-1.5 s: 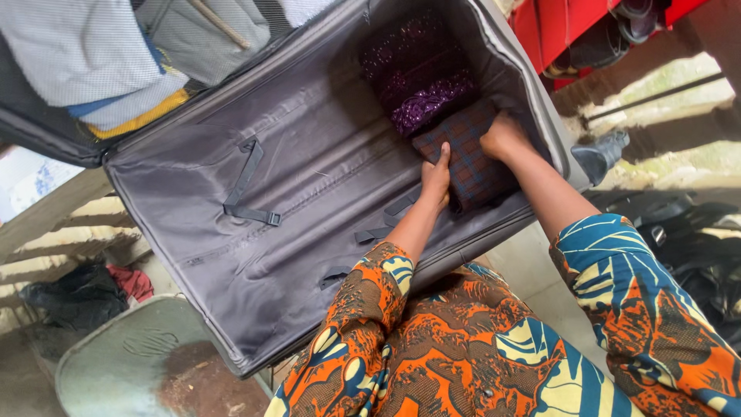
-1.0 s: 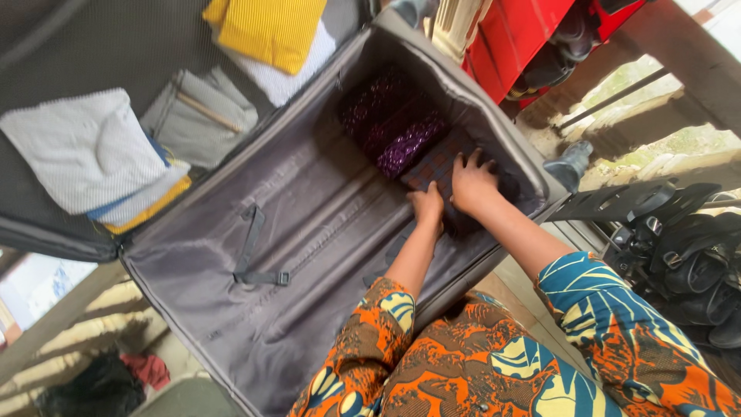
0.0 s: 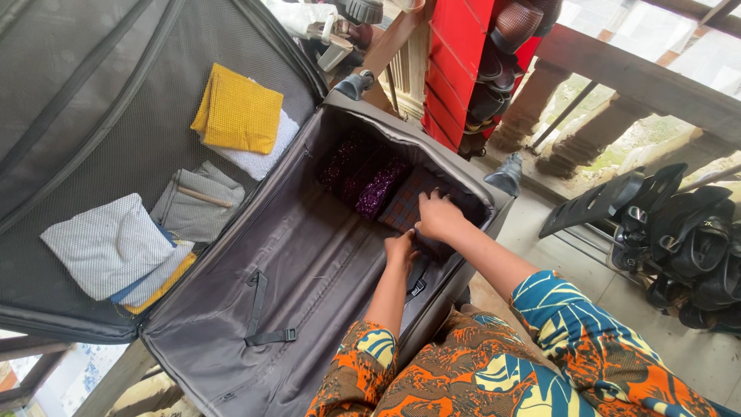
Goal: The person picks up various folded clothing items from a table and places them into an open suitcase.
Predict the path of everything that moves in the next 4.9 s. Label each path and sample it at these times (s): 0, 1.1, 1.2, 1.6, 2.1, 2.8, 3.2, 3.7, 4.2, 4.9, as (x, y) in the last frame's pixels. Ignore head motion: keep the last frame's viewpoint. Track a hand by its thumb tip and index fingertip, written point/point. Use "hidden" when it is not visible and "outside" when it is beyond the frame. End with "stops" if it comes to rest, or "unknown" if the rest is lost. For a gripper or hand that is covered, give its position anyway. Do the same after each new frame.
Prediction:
folded dark plaid cloth: (415, 205) (432, 224) (432, 224) (432, 224) (432, 224) hidden hidden hidden hidden hidden
left hand: (412, 230)/(406, 238) (676, 324)/(673, 305) (739, 366)/(733, 345) outside outside outside outside outside outside outside
right hand: (418, 228)/(426, 194) (671, 329)/(666, 308) (723, 368)/(717, 345) outside outside outside outside outside outside outside

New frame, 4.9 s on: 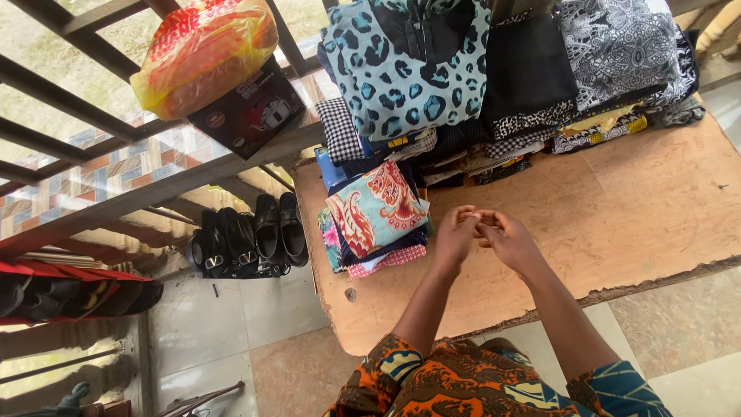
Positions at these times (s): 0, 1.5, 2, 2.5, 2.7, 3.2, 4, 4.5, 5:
light blue leopard-print garment: (409, 67) (434, 135) (505, 225) (536, 238) (541, 239) (547, 235) (549, 226) (561, 220) (535, 230)
left hand: (475, 217)/(469, 211) (427, 154)/(409, 154) (494, 222)/(488, 214) (518, 237)/(510, 230) (501, 240)/(475, 241) (524, 248)/(502, 244) (538, 245)/(522, 241) (512, 242)/(497, 243) (488, 268)/(474, 255)
right hand: (479, 224)/(476, 217) (498, 151)/(478, 154) (527, 216)/(511, 227) (564, 223)/(553, 225) (571, 225)/(570, 221) (580, 221)/(579, 210) (552, 232)/(565, 218) (504, 230)/(503, 218) (539, 243)/(536, 224)

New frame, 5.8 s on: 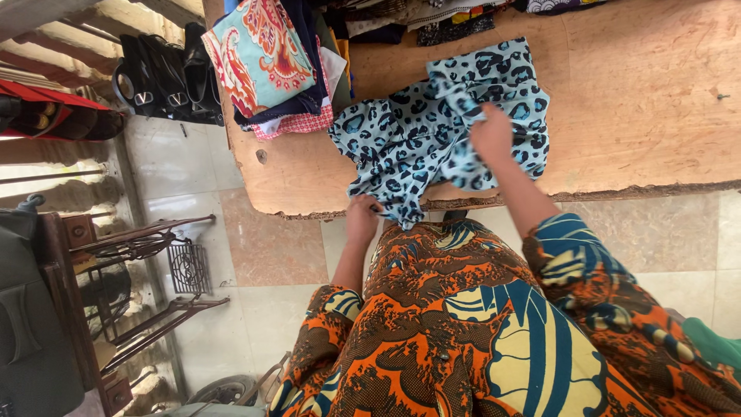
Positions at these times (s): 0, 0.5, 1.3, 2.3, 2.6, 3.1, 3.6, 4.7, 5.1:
light blue leopard-print garment: (442, 130) (501, 115) (502, 108) (494, 112) (492, 109) (491, 112) (455, 133) (447, 134) (442, 127)
left hand: (370, 211)/(379, 210) (351, 199)/(356, 193) (348, 166)/(353, 153) (358, 158)/(352, 139) (386, 153)/(376, 150) (446, 110)/(449, 109) (435, 149)/(426, 143) (388, 183)/(382, 167) (355, 152)/(333, 171)
right hand: (479, 122)/(479, 109) (670, 89)/(690, 69) (542, 128)/(572, 94) (633, 103)/(665, 91) (602, 102)/(628, 93) (553, 116)/(557, 84) (485, 186)/(488, 181) (451, 204)/(449, 165) (509, 123)/(546, 106)

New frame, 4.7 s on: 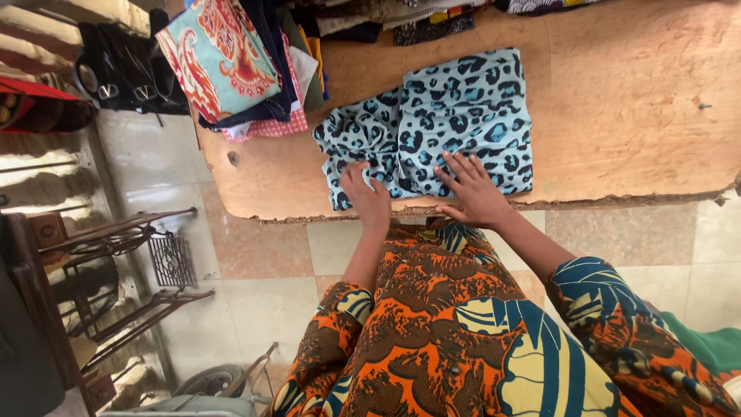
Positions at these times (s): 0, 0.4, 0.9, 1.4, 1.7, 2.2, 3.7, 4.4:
light blue leopard-print garment: (434, 133) (430, 123) (422, 120) (374, 143) (374, 145) (386, 149) (375, 176) (201, 276)
left hand: (372, 184)/(366, 166) (340, 148)/(316, 166) (359, 159)/(347, 156) (323, 152)/(343, 156) (348, 159)/(344, 156) (359, 154)/(362, 154) (329, 180)/(343, 179) (167, 317)/(176, 290)
right hand: (436, 207)/(435, 167) (500, 122)/(538, 105) (470, 112)/(481, 76) (362, 187)/(365, 150) (409, 144)/(432, 124) (410, 144)/(418, 140) (392, 165)/(396, 163) (193, 237)/(199, 231)

